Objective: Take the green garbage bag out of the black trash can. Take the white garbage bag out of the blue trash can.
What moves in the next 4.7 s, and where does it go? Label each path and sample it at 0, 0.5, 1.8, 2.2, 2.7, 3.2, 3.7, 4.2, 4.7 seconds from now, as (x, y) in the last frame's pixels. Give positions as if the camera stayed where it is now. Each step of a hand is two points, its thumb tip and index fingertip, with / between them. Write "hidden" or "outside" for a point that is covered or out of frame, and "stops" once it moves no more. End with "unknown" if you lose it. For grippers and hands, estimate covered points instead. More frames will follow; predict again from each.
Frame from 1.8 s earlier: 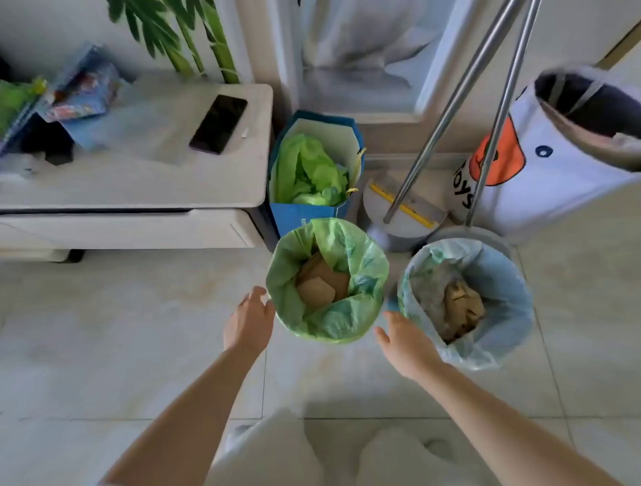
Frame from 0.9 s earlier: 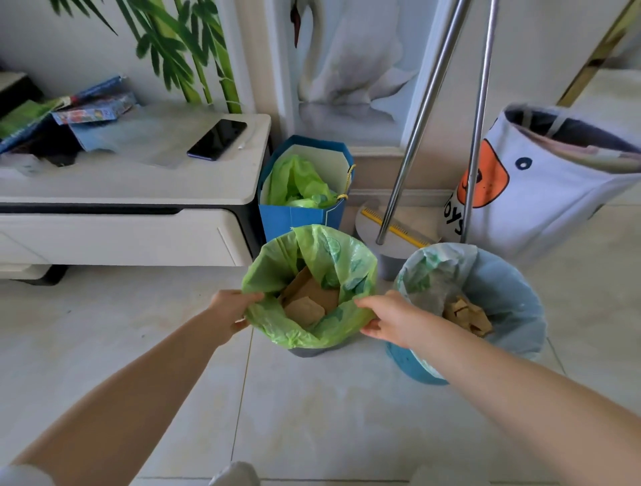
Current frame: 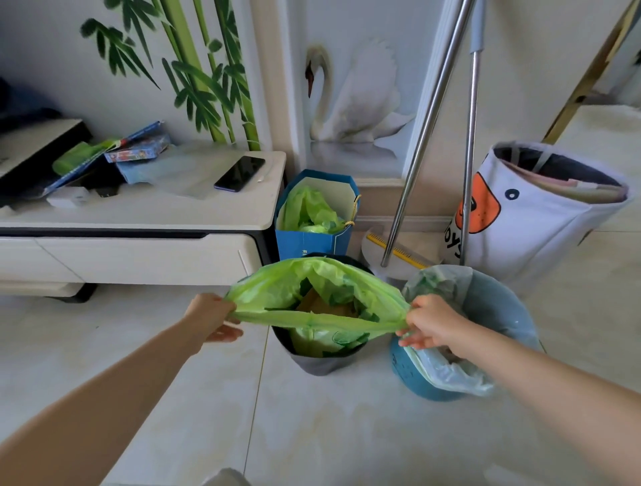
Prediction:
green garbage bag with lime print: (317, 303) (322, 304) (358, 344) outside (322, 435) (323, 437) (336, 417) stops
left hand: (230, 310)/(232, 313) (256, 293)/(259, 294) (110, 183)/(124, 198) (196, 377)/(197, 394) (191, 403)/(201, 420) (215, 397)/(219, 396) (302, 358)/(303, 357) (390, 323)/(387, 312) (409, 313)/(403, 319)
right hand: (412, 322)/(404, 316) (390, 294)/(386, 300) outside (578, 377)/(571, 394) (460, 425)/(453, 431) (453, 415)/(447, 396) (514, 388)/(505, 386) (539, 368)/(532, 371) (532, 340)/(530, 343)

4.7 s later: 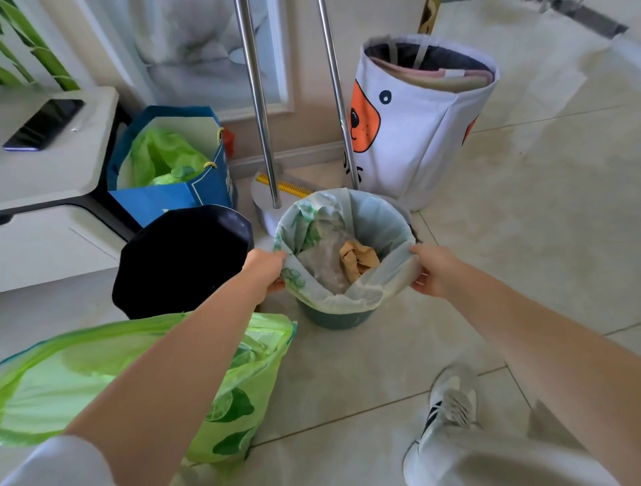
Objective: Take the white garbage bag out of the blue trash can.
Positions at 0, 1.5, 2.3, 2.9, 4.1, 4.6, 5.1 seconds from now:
white garbage bag with leaf print: (346, 251) (336, 236) (345, 189) (461, 178) outside (323, 475) (335, 479)
left hand: (285, 253)/(283, 261) (268, 253)/(269, 249) (180, 120)/(191, 127) outside (179, 429)/(185, 449) (173, 415)/(172, 425) (193, 393)/(187, 407)
right hand: (407, 250)/(409, 253) (403, 208)/(406, 216) (495, 77)/(487, 62) unknown

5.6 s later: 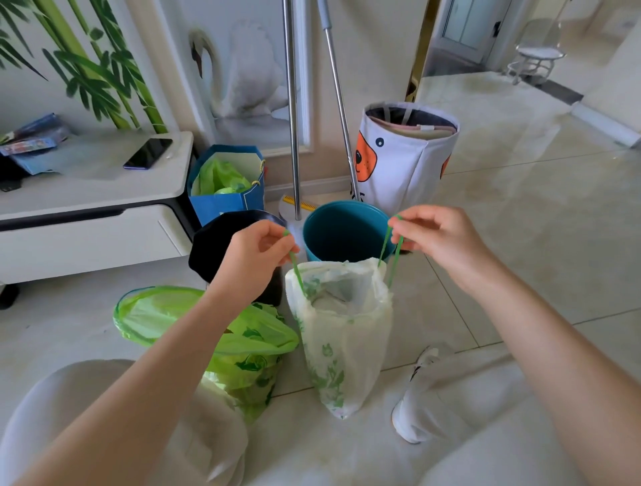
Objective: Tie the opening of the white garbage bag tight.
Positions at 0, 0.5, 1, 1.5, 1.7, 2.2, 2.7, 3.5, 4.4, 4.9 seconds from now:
white garbage bag with leaf print: (340, 333) (335, 329) (344, 334) (348, 337) (351, 339) (357, 337) (352, 336) (343, 338) (333, 343) (329, 344)
left hand: (288, 238)/(292, 241) (302, 239)/(311, 235) (342, 255)/(352, 233) (384, 292)/(355, 255) (394, 300)/(374, 275) (356, 283)/(341, 304) (351, 288)/(344, 268) (341, 281)/(344, 288) (355, 295)/(335, 316) (327, 278)/(330, 298)
right hand: (394, 223)/(390, 227) (377, 226)/(370, 227) (344, 251)/(348, 246) (361, 228)/(356, 233) (351, 231)/(349, 234) (368, 207)/(365, 211) (346, 204)/(340, 205) (378, 192)/(369, 191) (339, 209)/(325, 205) (340, 276)/(347, 297)

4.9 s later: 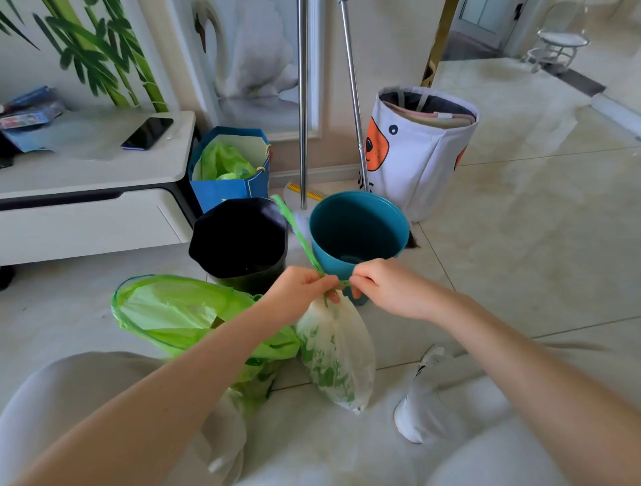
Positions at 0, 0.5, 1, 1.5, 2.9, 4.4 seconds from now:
left hand: (337, 278)/(339, 299) (339, 288)/(338, 299) (326, 305)/(329, 303) (313, 301)/(311, 293) (324, 287)/(323, 287) (225, 320)/(228, 319)
right hand: (351, 276)/(357, 300) (351, 288)/(337, 280) (326, 301)/(323, 301) (326, 304)/(320, 305) (357, 238)/(363, 246) (360, 255)/(360, 251)

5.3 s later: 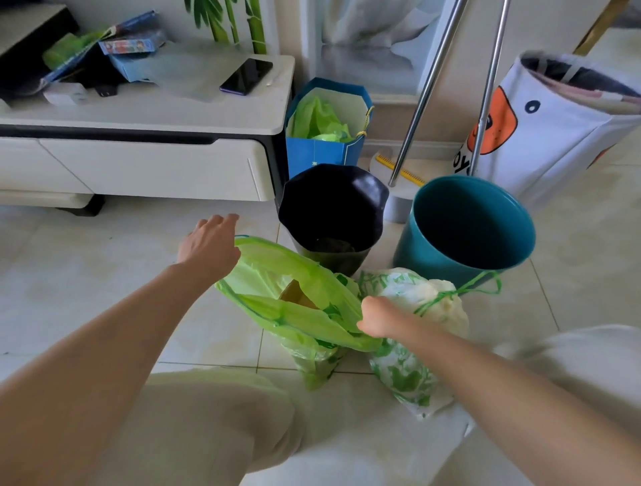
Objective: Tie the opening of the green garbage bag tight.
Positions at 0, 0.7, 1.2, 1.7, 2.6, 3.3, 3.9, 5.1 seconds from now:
green garbage bag with lime print: (298, 306) (280, 308) (284, 320) (314, 343) (409, 435) (405, 448) (410, 423) (417, 396)
left hand: (232, 246)/(234, 216) (223, 252)/(229, 257) (231, 258)/(235, 259) (245, 251)/(248, 260) (322, 208)/(328, 215) (348, 243)/(367, 207) (313, 255)/(321, 221) (399, 278)/(385, 254)
right hand: (365, 322)/(371, 325) (336, 287)/(344, 288) (370, 319)/(370, 316) (421, 276)/(425, 279) (382, 202)/(372, 203) (347, 240)/(351, 233) (377, 229)/(362, 213) (391, 212)/(364, 193)

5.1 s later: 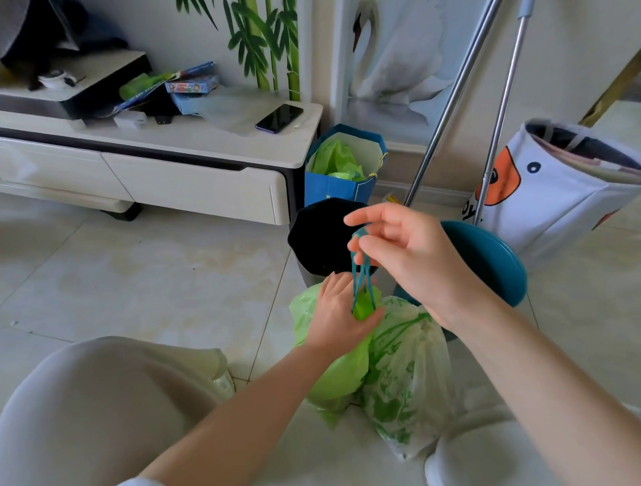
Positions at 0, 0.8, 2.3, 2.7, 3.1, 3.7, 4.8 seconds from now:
green garbage bag with lime print: (335, 356) (330, 358) (330, 357) (331, 360) (333, 371) (326, 364) (320, 368)
left hand: (383, 304)/(374, 281) (343, 302)/(330, 298) (328, 296)/(322, 304) (346, 305)/(353, 303) (374, 325)/(363, 332) (353, 300)/(352, 315) (329, 314)/(331, 309)
right hand: (366, 239)/(345, 221) (369, 249)/(354, 233) (425, 229)/(415, 220) (398, 222)/(386, 220) (378, 223)/(366, 215) (364, 298)/(363, 313) (335, 316)/(335, 314)

